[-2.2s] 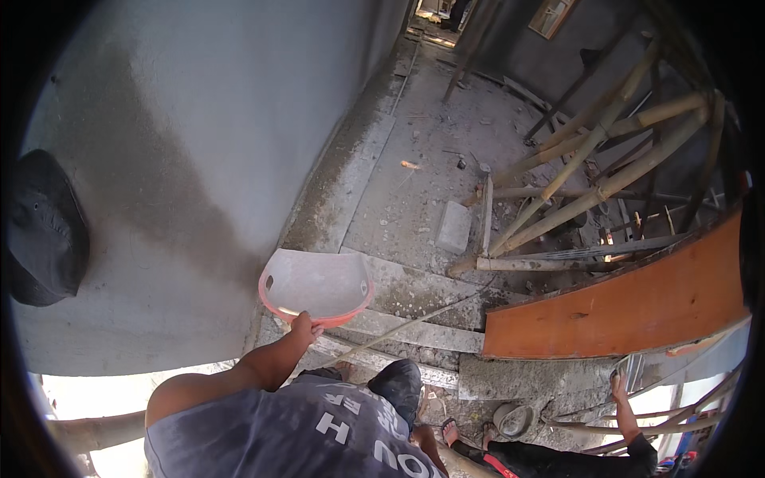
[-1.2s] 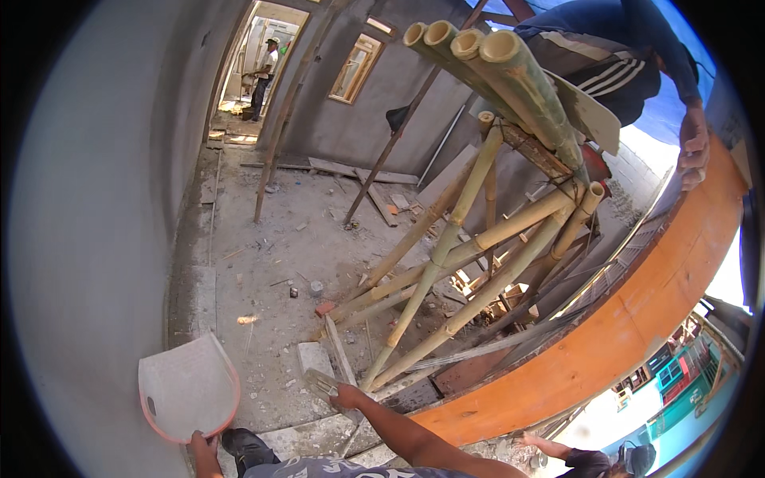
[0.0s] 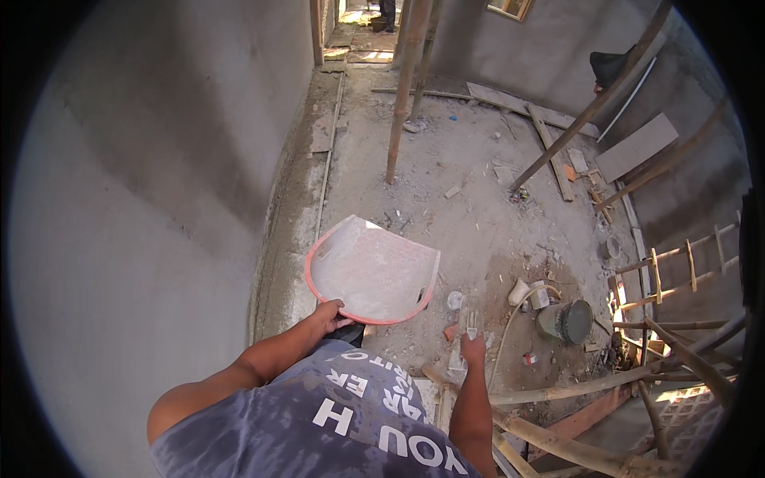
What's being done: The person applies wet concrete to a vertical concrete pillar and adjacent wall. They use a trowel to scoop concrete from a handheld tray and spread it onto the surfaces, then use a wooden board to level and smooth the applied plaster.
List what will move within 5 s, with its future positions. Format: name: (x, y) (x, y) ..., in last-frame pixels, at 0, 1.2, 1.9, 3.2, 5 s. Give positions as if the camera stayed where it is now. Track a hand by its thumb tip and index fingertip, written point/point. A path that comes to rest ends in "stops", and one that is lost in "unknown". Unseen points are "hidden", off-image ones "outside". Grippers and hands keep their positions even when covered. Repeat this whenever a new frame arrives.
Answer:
red-rimmed plastic scoop tray: (372, 271) (452, 170) (456, 116) hidden (447, 113)
metal plastering trowel: (470, 329) (522, 207) (472, 198) (533, 172) (520, 186)
left hand: (343, 303)/(345, 303) (456, 140)/(455, 145) (478, 107)/(471, 112) (525, 172)/(521, 171) (521, 190)/(512, 187)
right hand: (465, 334)/(473, 334) (520, 206)/(524, 214) (469, 193)/(471, 207) (624, 182)/(633, 199) unknown

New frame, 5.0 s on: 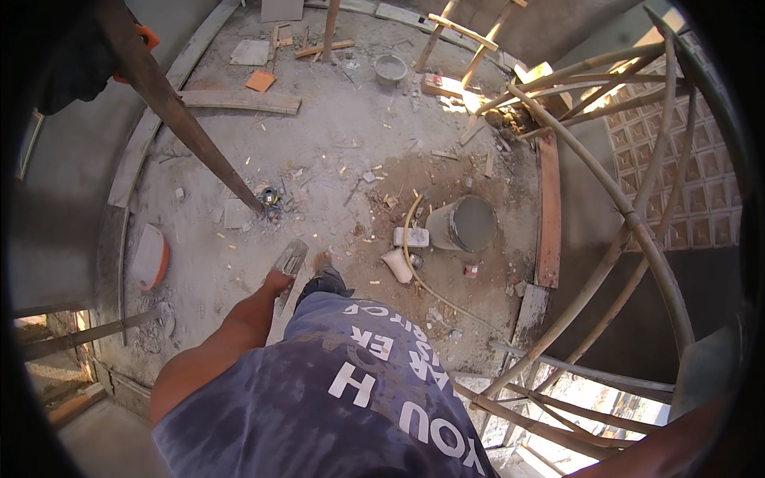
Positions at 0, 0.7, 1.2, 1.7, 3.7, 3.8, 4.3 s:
metal plastering trowel: (287, 269) (279, 188) (268, 189) (267, 103) (212, 80) (203, 86) (137, 126)
grey bucket of tools: (710, 376) (452, 147) (394, 85) (355, 57) hidden hidden hidden
left hand: (295, 274)/(287, 284) (283, 197)/(276, 205) (283, 194)/(277, 203) (278, 99)/(278, 114) unknown

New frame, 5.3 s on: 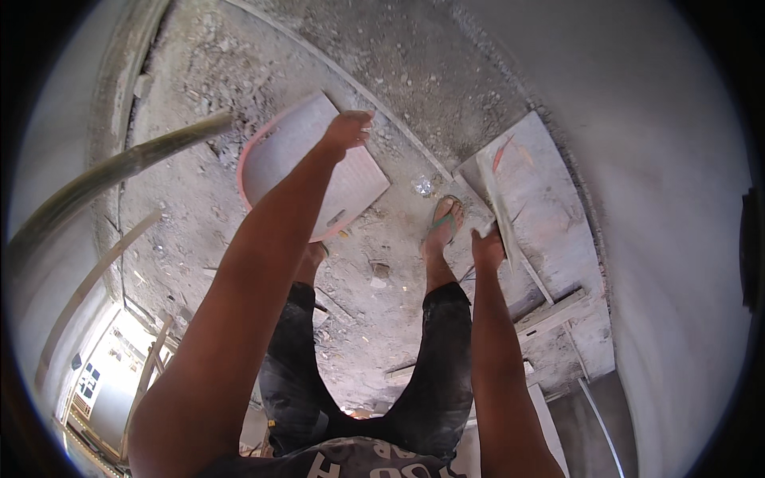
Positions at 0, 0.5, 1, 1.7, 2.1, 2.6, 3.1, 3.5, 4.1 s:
metal plastering trowel: (495, 213) (486, 189) (443, 96) (399, 98) (415, 93) (386, 91) (389, 98) (347, 165) outside
long wooden board with edge strip: (400, 66) (421, 105) (321, 104) (321, 133) (301, 117) (280, 68) (264, 13) outside hidden
left hand: (372, 114)/(371, 116) (393, 125)/(390, 125) (311, 176)/(314, 170) (263, 122)/(279, 128) (220, 122)/(237, 122) (168, 124)/(181, 112) (193, 178)/(186, 145) (41, 288)/(37, 219) unknown
right hand: (471, 232)/(496, 225) (477, 206)/(495, 194) (417, 125)/(424, 123) (374, 130)/(387, 131) (370, 134)/(394, 127) (332, 127)/(360, 113) (342, 154)/(347, 120) (287, 201)/(301, 164) outside

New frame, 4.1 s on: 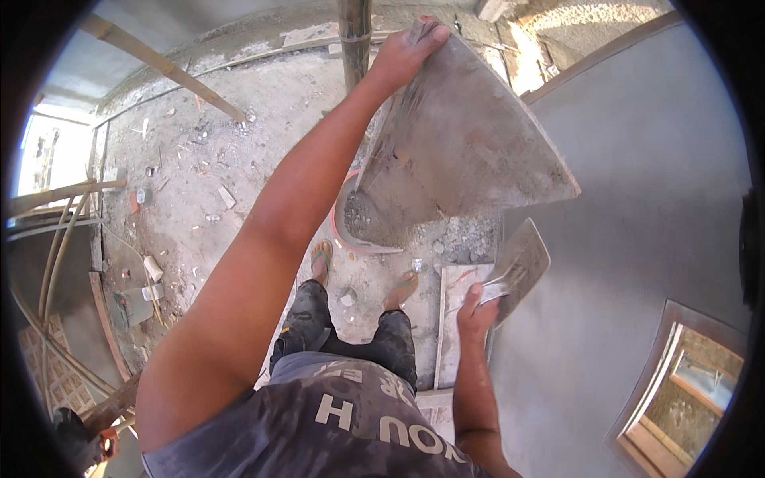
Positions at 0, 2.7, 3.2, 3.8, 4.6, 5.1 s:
metal plastering trowel: (514, 272) (402, 208) (388, 209) (405, 234) (414, 295) (408, 332)
long wooden board with edge strip: (460, 143) hidden hidden (431, 171) (459, 173) (458, 212)
right hand: (477, 280)/(480, 275) (394, 225)/(405, 221) (380, 224)/(388, 223) (394, 243)/(400, 245) (398, 296)/(402, 299) (394, 326)/(398, 335)

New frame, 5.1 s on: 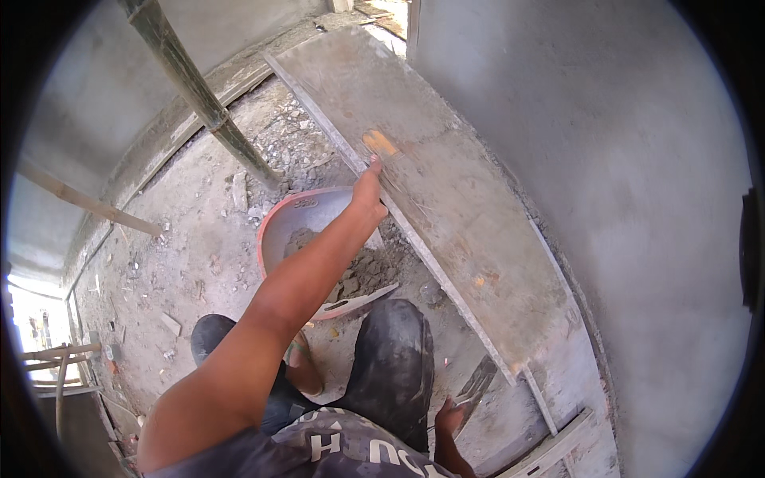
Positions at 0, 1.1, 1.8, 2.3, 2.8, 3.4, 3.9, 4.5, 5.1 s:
red-rimmed plastic scoop tray: (313, 239) (313, 239) (313, 239) (325, 255) (330, 261) (195, 288) (88, 306) (81, 215) (171, 167)
metal plastering trowel: (473, 392) (469, 341) (436, 344) (443, 313) (410, 277) (297, 178) (121, 128) (129, 140) (218, 130)
long wooden board with edge strip: (436, 191) (448, 171) (468, 176) (442, 148) stops
left hand: (376, 154)/(391, 160) (439, 195)/(412, 190) (445, 207)/(424, 194) (292, 208)/(289, 193) (308, 212)/(297, 216) (139, 311)/(160, 332) (72, 343)/(87, 364) (55, 259)/(64, 272) (147, 198)/(154, 206)
right hand: (449, 396)/(462, 403) (466, 366)/(478, 372) (457, 361)/(465, 366) (430, 332)/(435, 340) (376, 288)/(384, 292) (256, 244)/(294, 217) (89, 218)/(116, 203) (108, 169)/(125, 172) (201, 146)/(214, 148)

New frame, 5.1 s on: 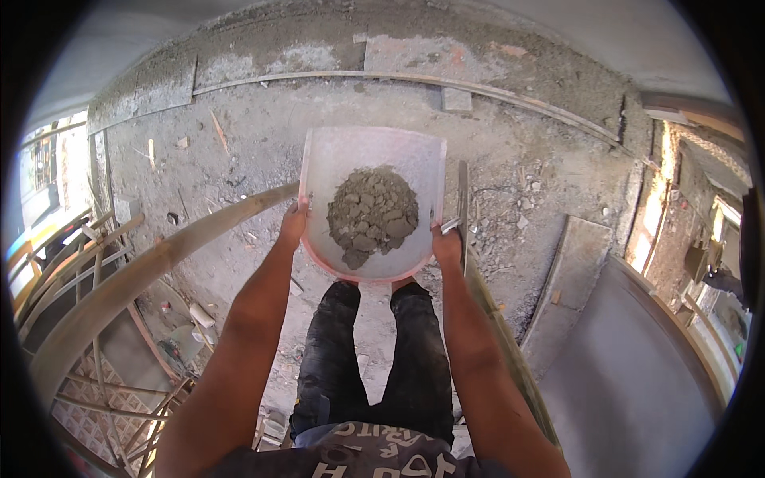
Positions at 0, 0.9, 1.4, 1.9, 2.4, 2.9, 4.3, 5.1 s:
red-rimmed plastic scoop tray: (373, 203) (373, 139) stops
metal plastering trowel: (460, 217) (500, 232) (589, 218) (602, 277) (644, 231) (644, 221) (552, 80) (479, 157)
small mortar-covered tile: (637, 129) (637, 129) (637, 129) (637, 129) (637, 129) (637, 129) (530, 168) (388, 177)
left hand: (305, 199)/(310, 205) (316, 249)/(307, 240) (360, 163)/(350, 173) outside (669, 99)/(658, 100) (605, 107)/(591, 103) (475, 208)/(468, 203) (379, 197)/(384, 194)
right hand: (433, 226)/(442, 230) (480, 238)/(488, 243) (571, 220)/(568, 227) (587, 274)/(582, 285) (640, 226)/(633, 236) (645, 220)/(642, 225) (582, 115)/(562, 108) (472, 155)/(475, 144)

